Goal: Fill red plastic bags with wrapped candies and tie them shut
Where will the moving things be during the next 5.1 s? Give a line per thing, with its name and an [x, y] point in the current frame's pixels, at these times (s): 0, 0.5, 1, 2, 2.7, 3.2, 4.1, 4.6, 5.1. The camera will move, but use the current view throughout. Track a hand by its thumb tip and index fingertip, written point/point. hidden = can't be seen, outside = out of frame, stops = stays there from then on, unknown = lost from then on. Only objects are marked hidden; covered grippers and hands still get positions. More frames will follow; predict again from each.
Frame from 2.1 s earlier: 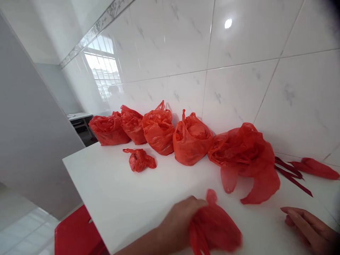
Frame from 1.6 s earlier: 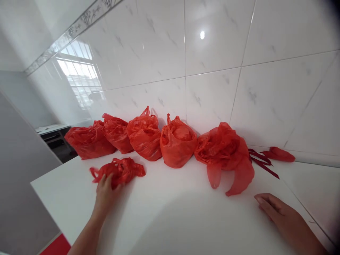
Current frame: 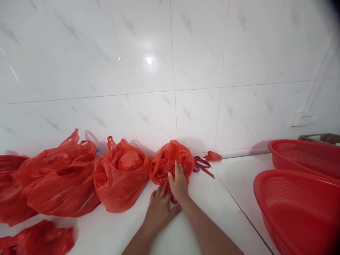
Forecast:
red plastic bag with handles: [175, 161] [182, 170] [201, 186] [191, 199] [193, 193] [194, 198] [213, 211] [204, 212] [211, 219]
left hand: [179, 207]/[175, 188] [176, 195]/[171, 183] [174, 200]/[168, 188] [182, 207]/[172, 182] [186, 217]/[188, 201] [190, 223]/[192, 195] [194, 224]/[199, 205] [182, 212]/[196, 201] [193, 223]/[196, 224]
right hand: [170, 171]/[175, 160] [198, 171]/[191, 172] [207, 186]/[207, 175] [196, 188]/[193, 182] [190, 193]/[191, 199] [193, 198]/[192, 191] [221, 187]/[208, 186] [230, 207]/[216, 199] unknown

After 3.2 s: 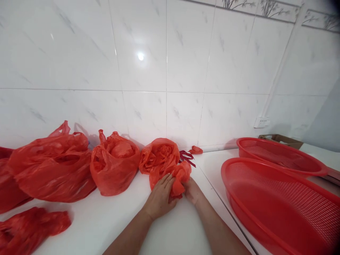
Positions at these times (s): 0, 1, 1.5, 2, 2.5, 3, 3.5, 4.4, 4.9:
red plastic bag with handles: [178, 178] [192, 186] [185, 187] [189, 191] [190, 193] [183, 209] [181, 206] [180, 204] [182, 202]
left hand: [175, 197]/[177, 177] [178, 196]/[182, 182] [169, 189]/[180, 179] [176, 195]/[179, 197] [165, 185]/[161, 177] [164, 192]/[172, 185] [162, 195]/[170, 189] [164, 184]/[167, 186] [157, 174]/[159, 178]
right hand: [178, 178]/[177, 175] [199, 170]/[189, 170] [203, 182]/[194, 178] unknown

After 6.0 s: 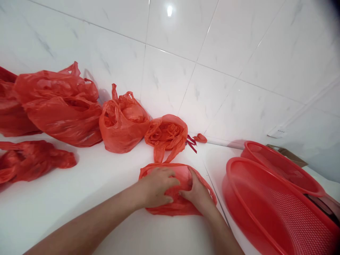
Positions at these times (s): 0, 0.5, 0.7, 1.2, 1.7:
red plastic bag with handles: [175, 188] [179, 196] [178, 195] [176, 185] [168, 179]
left hand: [168, 199]/[179, 189] [170, 221]/[171, 225] [168, 201]/[170, 192] [174, 189]/[171, 186] [171, 201]/[179, 205]
right hand: [181, 191]/[189, 168] [189, 181]/[190, 173] [187, 184]/[191, 170] [184, 184]/[188, 172] [186, 184]/[185, 174]

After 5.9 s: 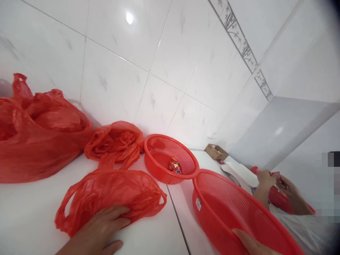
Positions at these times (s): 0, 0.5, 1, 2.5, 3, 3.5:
red plastic colander: hidden [226, 199] [219, 171] [217, 168] stops
red plastic colander: [170, 159] [170, 159] [170, 159] [206, 209] [209, 208] [209, 208]
handful of wrapped candies: [175, 166] [175, 166] [175, 166] [206, 214] [204, 218] [197, 200]
left hand: [120, 239]/[128, 222] [120, 239]/[128, 221] [121, 240]/[128, 222] [111, 233]/[125, 221] [79, 197]/[63, 178] [75, 203]/[63, 186]

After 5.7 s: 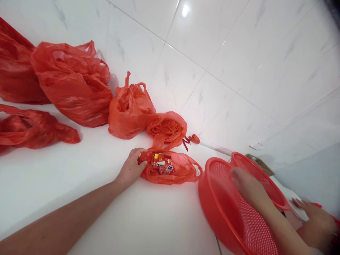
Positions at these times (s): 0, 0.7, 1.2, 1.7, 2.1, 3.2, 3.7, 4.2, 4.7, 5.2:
left hand: [145, 160]/[147, 152] [146, 160]/[148, 152] [145, 158]/[146, 148] [162, 182]/[168, 181] [159, 180]/[164, 183] [158, 182]/[165, 185] stops

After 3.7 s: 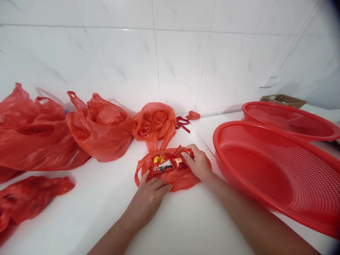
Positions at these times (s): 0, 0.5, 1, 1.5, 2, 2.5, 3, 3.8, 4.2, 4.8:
handful of wrapped candies: [170, 162] [170, 162] [170, 163] [170, 163] [171, 163] [171, 163] [169, 165] [168, 169] stops
left hand: [163, 191]/[172, 189] [162, 191]/[173, 189] [163, 190]/[173, 188] [164, 190]/[173, 189] [163, 190]/[173, 189] [164, 191]/[173, 189] [163, 190]/[172, 192] [170, 192]/[178, 185] [176, 193]/[184, 187] [172, 196]/[177, 197]
right hand: [185, 152]/[184, 151] [184, 152]/[184, 150] [183, 152]/[183, 151] [183, 152]/[184, 153] [185, 151]/[186, 153] [186, 150]/[187, 153] [177, 165]/[175, 162] [182, 160]/[174, 156] [182, 164]/[175, 155] [180, 165]/[175, 156]

